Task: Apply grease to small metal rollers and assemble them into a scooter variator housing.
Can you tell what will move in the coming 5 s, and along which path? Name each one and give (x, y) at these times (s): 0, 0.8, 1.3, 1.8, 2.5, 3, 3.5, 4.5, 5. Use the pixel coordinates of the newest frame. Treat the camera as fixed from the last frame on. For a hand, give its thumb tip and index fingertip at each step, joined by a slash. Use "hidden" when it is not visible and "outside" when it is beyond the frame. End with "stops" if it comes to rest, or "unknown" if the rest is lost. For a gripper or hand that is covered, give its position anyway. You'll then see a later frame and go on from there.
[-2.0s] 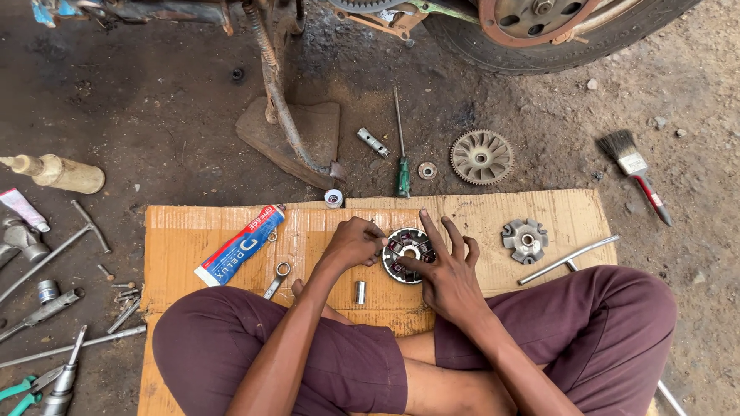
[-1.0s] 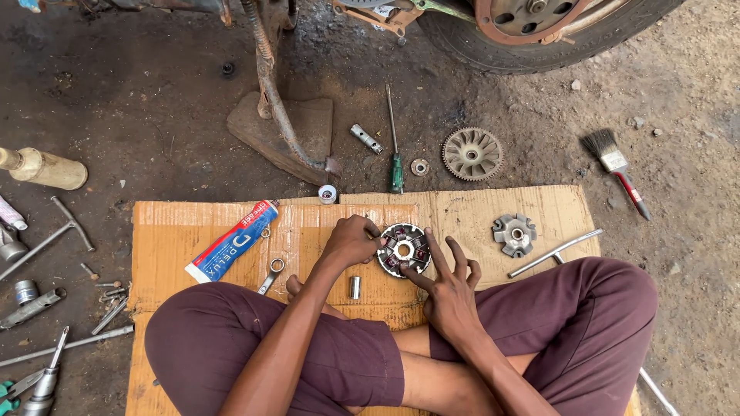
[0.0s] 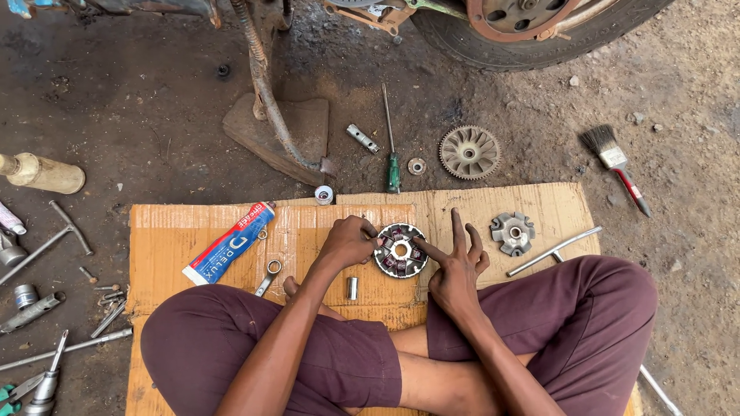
round variator housing with rollers: (400, 250) (400, 250) (403, 251) (401, 250) (400, 250) (403, 249) (405, 251) (394, 224) (394, 224)
left hand: (380, 243)/(372, 237) (381, 244)/(372, 238) (383, 244)/(376, 238) (378, 244)/(374, 238) (375, 243)/(373, 239) (365, 243)/(375, 234) (343, 229)/(338, 226) unknown
right hand: (446, 276)/(416, 242) (439, 270)/(415, 241) (420, 245)/(400, 227) (430, 260)/(400, 241) (420, 257)/(390, 244) (412, 257)/(385, 248) (423, 267)/(396, 253) (492, 243)/(480, 229) unknown

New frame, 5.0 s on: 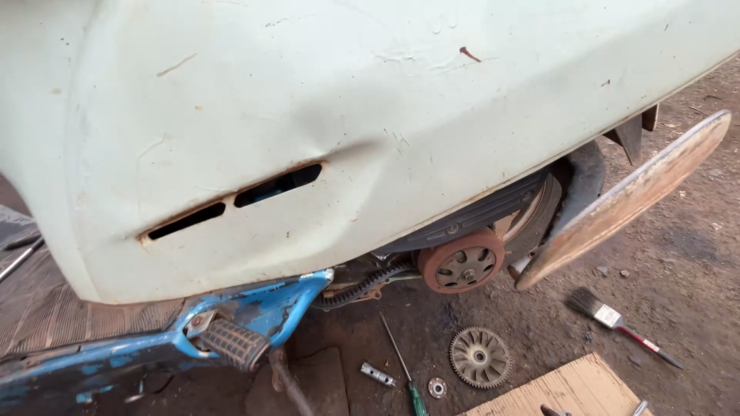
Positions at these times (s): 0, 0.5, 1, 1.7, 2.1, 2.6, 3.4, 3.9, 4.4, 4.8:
beige striped rag: hidden (263, 375) (447, 399) outside outside outside outside outside outside outside
left hand: (42, 318)/(42, 308) outside outside outside outside outside outside outside outside outside

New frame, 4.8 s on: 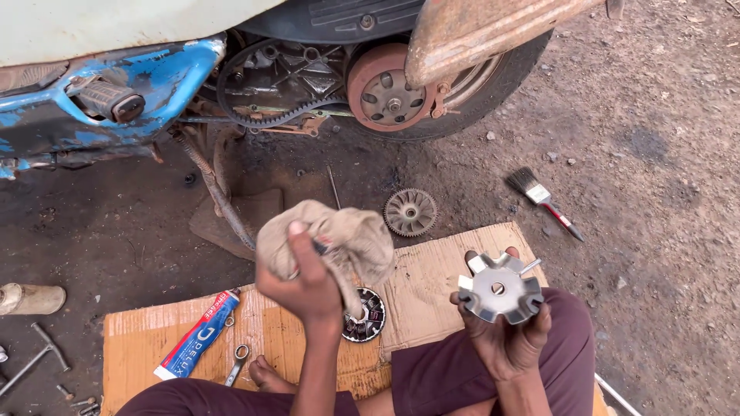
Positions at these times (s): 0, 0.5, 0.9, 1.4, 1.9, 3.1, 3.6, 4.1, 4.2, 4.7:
notched metal ramp plate: (498, 289) (492, 296) (364, 273) (383, 288) (375, 268) (468, 283) (464, 282) (456, 277) (446, 278) (429, 299)
beige striped rag: (327, 243) (247, 301) (338, 312) (355, 312) (364, 316) (128, 269) stops
small black slider clip: hidden hidden (300, 168) (300, 168) (300, 168) (300, 168) (327, 206) (356, 248) (365, 304) (402, 338)
left hand: (304, 225)/(307, 219) (187, 293)/(206, 277) (284, 270)/(318, 251) (317, 274)/(346, 256) (330, 272)/(361, 254) (299, 192)/(295, 191) (298, 176)/(296, 177) (361, 259)/(357, 246) (383, 304)/(376, 289) (404, 346)/(400, 329)
right hand: (544, 312)/(505, 251) (532, 308)/(497, 257) (365, 303)/(400, 257) (380, 330)/(398, 283) (356, 292)/(374, 241) (506, 273)/(465, 263) (500, 279)/(460, 265) (502, 271)/(441, 259) (493, 271)/(430, 259) (483, 286)/(411, 271)

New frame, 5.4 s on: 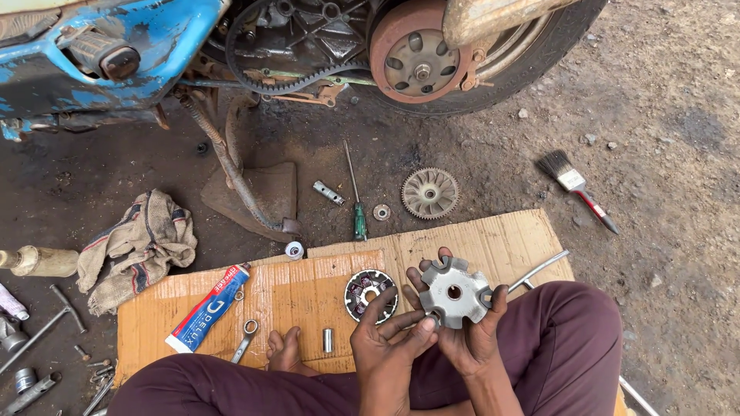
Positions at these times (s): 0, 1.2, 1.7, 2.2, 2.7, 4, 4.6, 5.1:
notched metal ramp plate: (454, 294) (392, 317) (383, 324) (378, 306) (374, 312) (377, 285) stops
left hand: (433, 326)/(399, 291) (387, 332)/(376, 317) (375, 350)/(362, 334) (400, 336)/(348, 282) (390, 338)/(357, 283) (398, 301)/(360, 292) (349, 300)/(337, 285) (357, 306)/(348, 287)
right hand: (512, 288)/(440, 253) (416, 324)/(397, 296) (398, 320)/(388, 313) (394, 321)/(390, 306) (387, 326)/(383, 315) (423, 297)/(413, 291) (390, 309)/(400, 280) (386, 312)/(400, 281)

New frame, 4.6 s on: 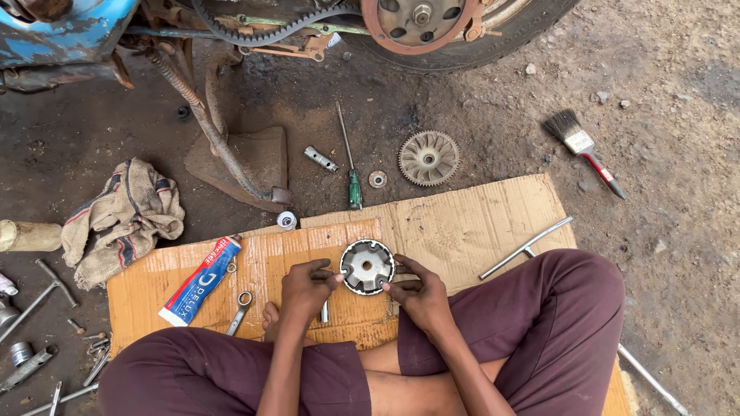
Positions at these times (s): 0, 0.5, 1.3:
left hand: (341, 278)/(329, 262) (350, 284)/(341, 264) (363, 273)/(346, 266)
right hand: (384, 287)/(395, 256) (380, 290)/(395, 257) (377, 272)/(387, 248)

